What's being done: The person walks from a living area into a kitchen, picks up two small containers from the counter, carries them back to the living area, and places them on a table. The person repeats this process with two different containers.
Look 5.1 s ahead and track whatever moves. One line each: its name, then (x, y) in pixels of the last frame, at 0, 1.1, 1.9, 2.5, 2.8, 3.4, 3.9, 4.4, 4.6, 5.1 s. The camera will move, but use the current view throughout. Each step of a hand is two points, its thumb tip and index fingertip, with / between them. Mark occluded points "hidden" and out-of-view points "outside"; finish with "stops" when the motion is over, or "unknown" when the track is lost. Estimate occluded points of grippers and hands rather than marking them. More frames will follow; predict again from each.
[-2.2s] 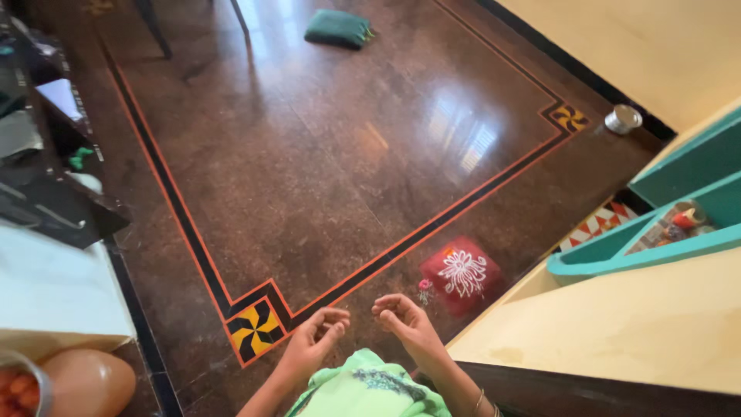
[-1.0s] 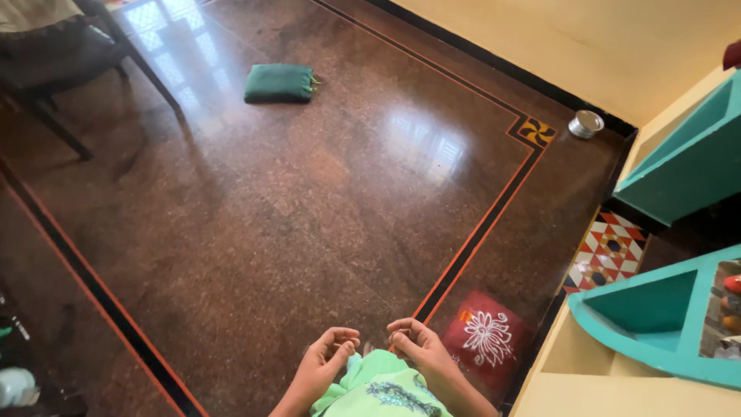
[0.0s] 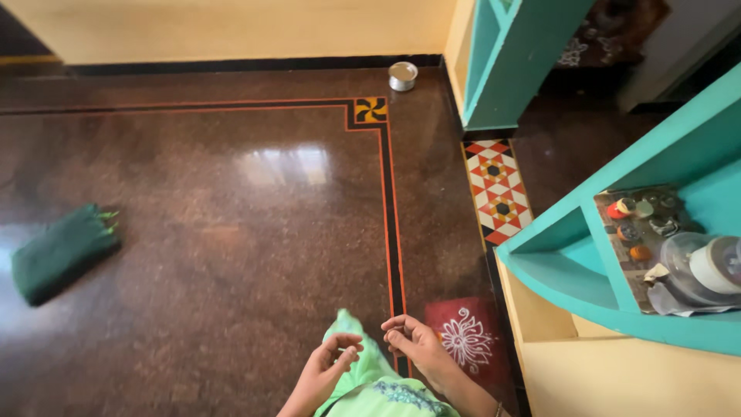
left hand: (353, 350)/(360, 341) (438, 128)/(444, 133) (531, 59)/(535, 64) (582, 45)/(585, 51) (631, 37)/(634, 43) (713, 44)/(710, 54) outside outside outside outside
right hand: (389, 334)/(384, 329) (471, 140)/(468, 139) (572, 56)/(567, 59) (623, 39)/(620, 44) (673, 44)/(669, 49) (734, 62)/(732, 64) outside outside outside outside

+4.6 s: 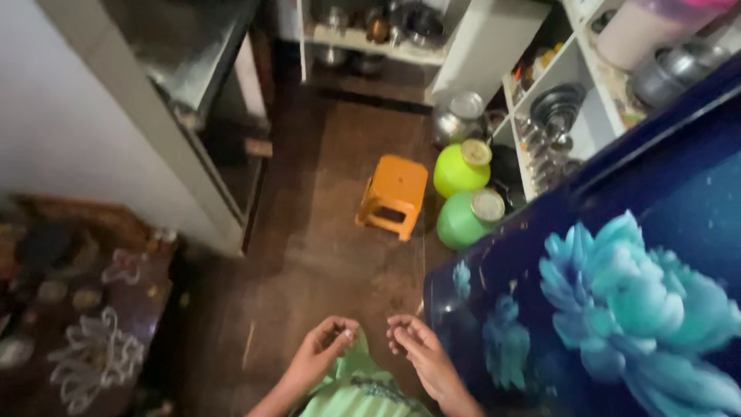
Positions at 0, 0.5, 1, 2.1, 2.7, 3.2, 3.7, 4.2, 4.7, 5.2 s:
left hand: (349, 334)/(356, 329) (376, 224)/(380, 220) (346, 130)/(350, 131) (362, 1)/(365, 5) outside outside outside outside outside outside
right hand: (398, 331)/(391, 324) (422, 215)/(416, 212) (381, 123)/(376, 124) (396, 15)/(392, 16) outside outside outside outside outside outside

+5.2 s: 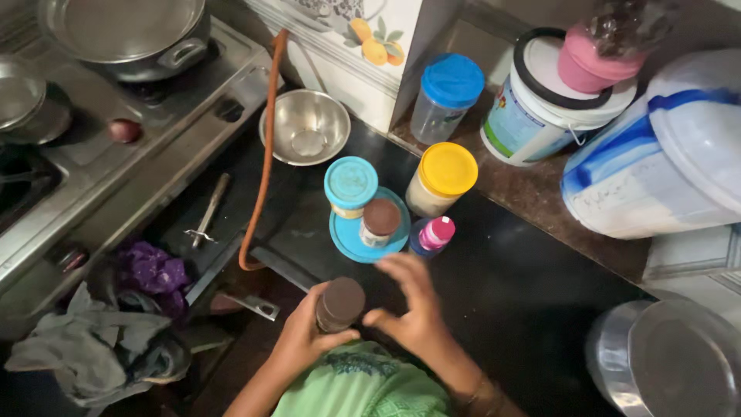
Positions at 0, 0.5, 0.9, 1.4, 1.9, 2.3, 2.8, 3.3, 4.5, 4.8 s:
small dark jar with brown lid: (339, 306) (342, 322) (314, 336) outside outside outside outside outside outside outside
small pink bottle: (437, 234) (436, 233) (414, 266) (269, 398) outside outside outside outside hidden hidden
left hand: (355, 336)/(333, 287) (365, 345)/(347, 295) (341, 351)/(315, 308) outside outside outside outside outside unknown
right hand: (366, 318)/(384, 265) (420, 244)/(449, 216) (395, 281)/(415, 244) outside/(241, 393) outside outside outside outside unknown

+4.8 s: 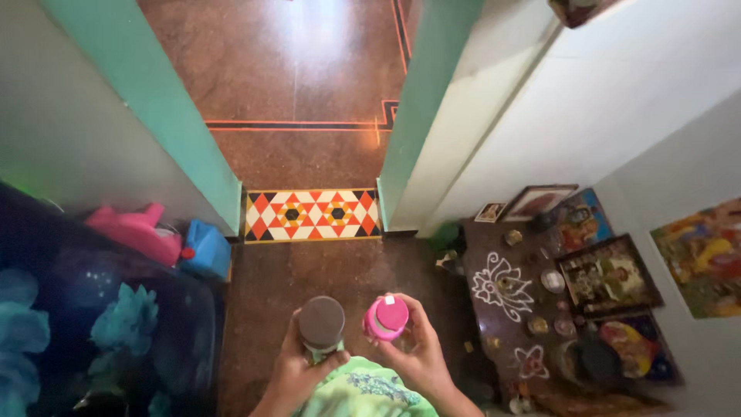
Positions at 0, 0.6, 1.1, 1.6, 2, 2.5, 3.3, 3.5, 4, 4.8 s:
small dark jar with brown lid: (322, 327) (278, 180) (264, 98) (266, 23) outside outside outside outside outside outside
small pink bottle: (387, 317) (320, 158) (300, 74) outside outside outside outside outside outside outside
left hand: (347, 354)/(323, 313) (300, 195)/(280, 174) (280, 110)/(268, 92) (285, 35)/(269, 19) outside outside outside outside outside outside
right hand: (375, 339)/(391, 297) (312, 175)/(320, 147) (291, 83)/(302, 67) (302, 3)/outside outside outside outside outside outside outside

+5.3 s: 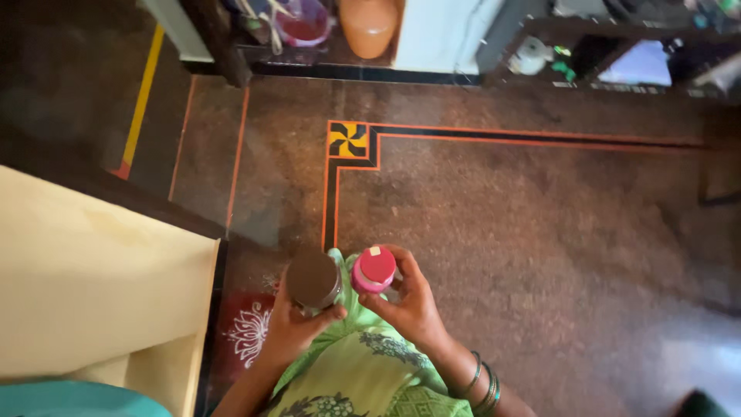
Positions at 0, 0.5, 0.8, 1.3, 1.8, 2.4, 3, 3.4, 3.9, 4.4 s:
small dark jar with brown lid: (314, 281) (239, 140) (211, 89) outside outside outside outside outside outside outside
small pink bottle: (374, 270) (292, 126) (257, 72) outside outside outside outside outside outside outside
left hand: (340, 313)/(314, 263) (268, 163)/(242, 129) (241, 108)/(212, 82) outside outside outside outside outside outside outside
right hand: (363, 299)/(379, 253) (282, 146)/(290, 107) (247, 90)/(254, 55) outside outside outside outside outside outside outside

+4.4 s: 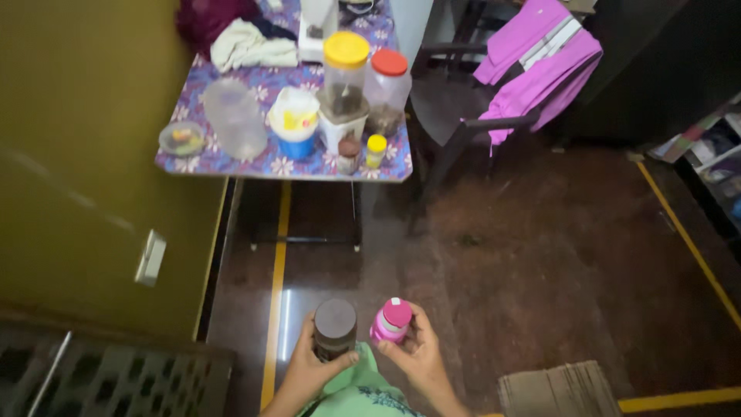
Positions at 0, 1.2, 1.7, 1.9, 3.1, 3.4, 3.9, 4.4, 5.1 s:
small dark jar with brown lid: (335, 328) (325, 153) (325, 145) (322, 146) (324, 143) (324, 143) hidden hidden hidden
small pink bottle: (391, 321) (404, 159) (416, 158) (410, 150) (396, 152) (396, 152) hidden hidden hidden
left hand: (357, 356)/(331, 310) (338, 163)/(317, 146) (337, 154)/(316, 139) (336, 155)/(313, 141) (335, 254)/(327, 254) (330, 304)/(319, 304) outside outside outside
right hand: (381, 341)/(396, 304) (395, 165)/(407, 153) (409, 164)/(420, 152) (401, 154)/(412, 142) (369, 183)/(373, 179) (338, 218)/(342, 211) (304, 343)/(301, 335) outside outside

